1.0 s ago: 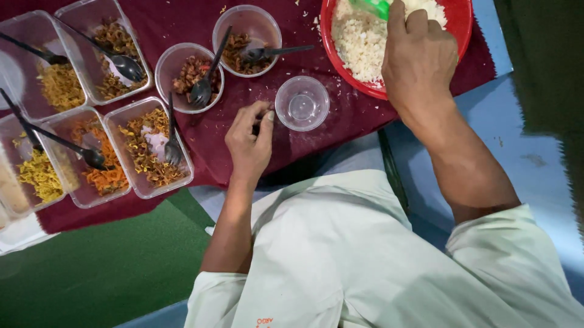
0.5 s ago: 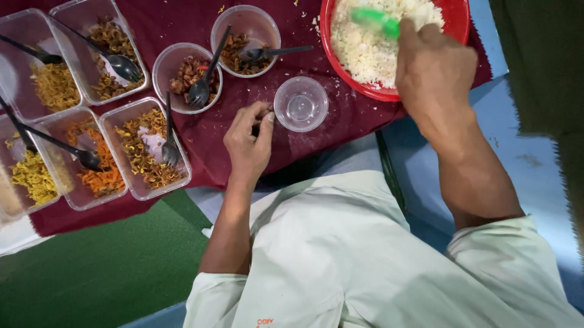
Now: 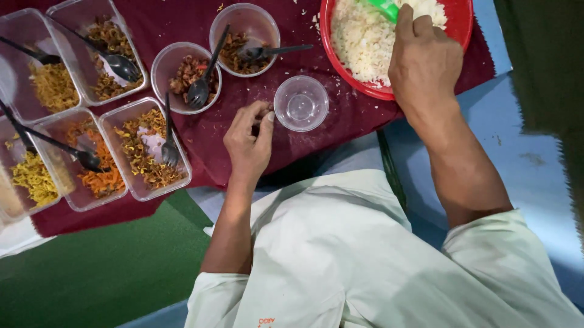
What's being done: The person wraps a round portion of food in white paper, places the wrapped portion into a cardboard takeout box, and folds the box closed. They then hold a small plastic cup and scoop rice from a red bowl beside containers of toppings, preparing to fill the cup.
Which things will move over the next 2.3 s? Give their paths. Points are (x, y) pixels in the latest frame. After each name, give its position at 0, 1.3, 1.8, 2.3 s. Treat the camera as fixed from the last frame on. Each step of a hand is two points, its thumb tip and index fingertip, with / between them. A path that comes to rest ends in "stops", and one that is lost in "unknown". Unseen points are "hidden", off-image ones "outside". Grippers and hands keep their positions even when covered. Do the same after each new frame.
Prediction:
green plastic rice scoop: (386, 7) (380, 43) (388, 41) (370, 45)
right hand: (408, 39)/(409, 5) (409, 64)/(410, 48) (419, 69)/(420, 52) (398, 63)/(399, 58)

